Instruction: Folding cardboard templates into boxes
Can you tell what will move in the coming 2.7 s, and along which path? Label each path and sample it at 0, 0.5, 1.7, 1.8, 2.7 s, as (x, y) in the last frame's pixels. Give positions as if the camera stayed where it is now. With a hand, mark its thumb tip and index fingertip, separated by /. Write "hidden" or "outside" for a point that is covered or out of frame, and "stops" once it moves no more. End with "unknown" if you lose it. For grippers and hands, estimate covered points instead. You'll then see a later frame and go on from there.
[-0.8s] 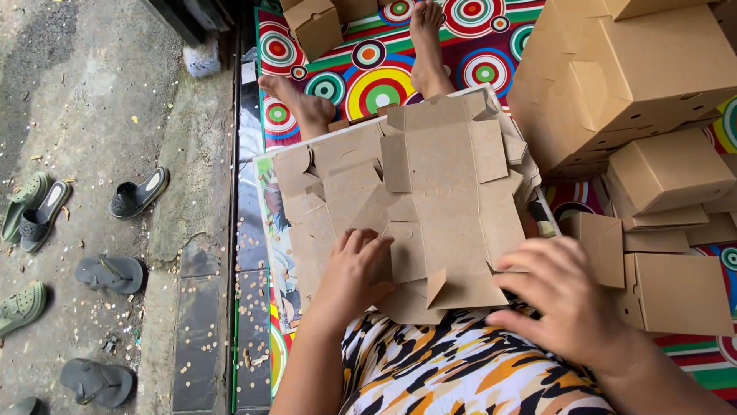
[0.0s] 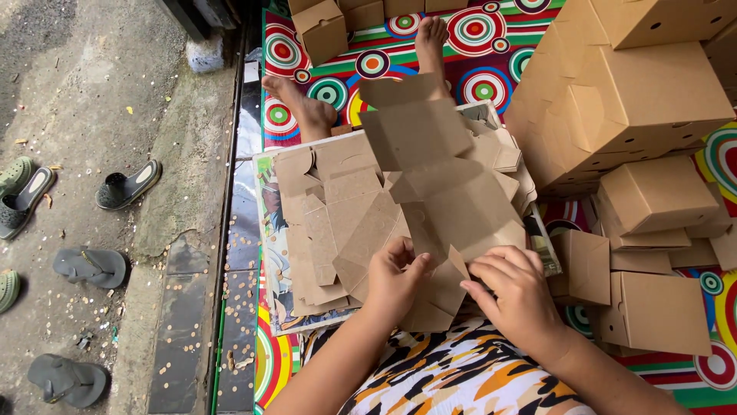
brown cardboard box template: (443, 198) (454, 190) (430, 195) (432, 195) (425, 186)
left hand: (428, 255)/(412, 265) (436, 270)/(440, 267) (414, 262)/(409, 269) (413, 261)/(411, 267) (413, 257)/(413, 255)
right hand: (463, 283)/(471, 271) (461, 270)/(464, 271) (433, 268)/(432, 263) (434, 266)/(432, 263) (425, 257)/(421, 251)

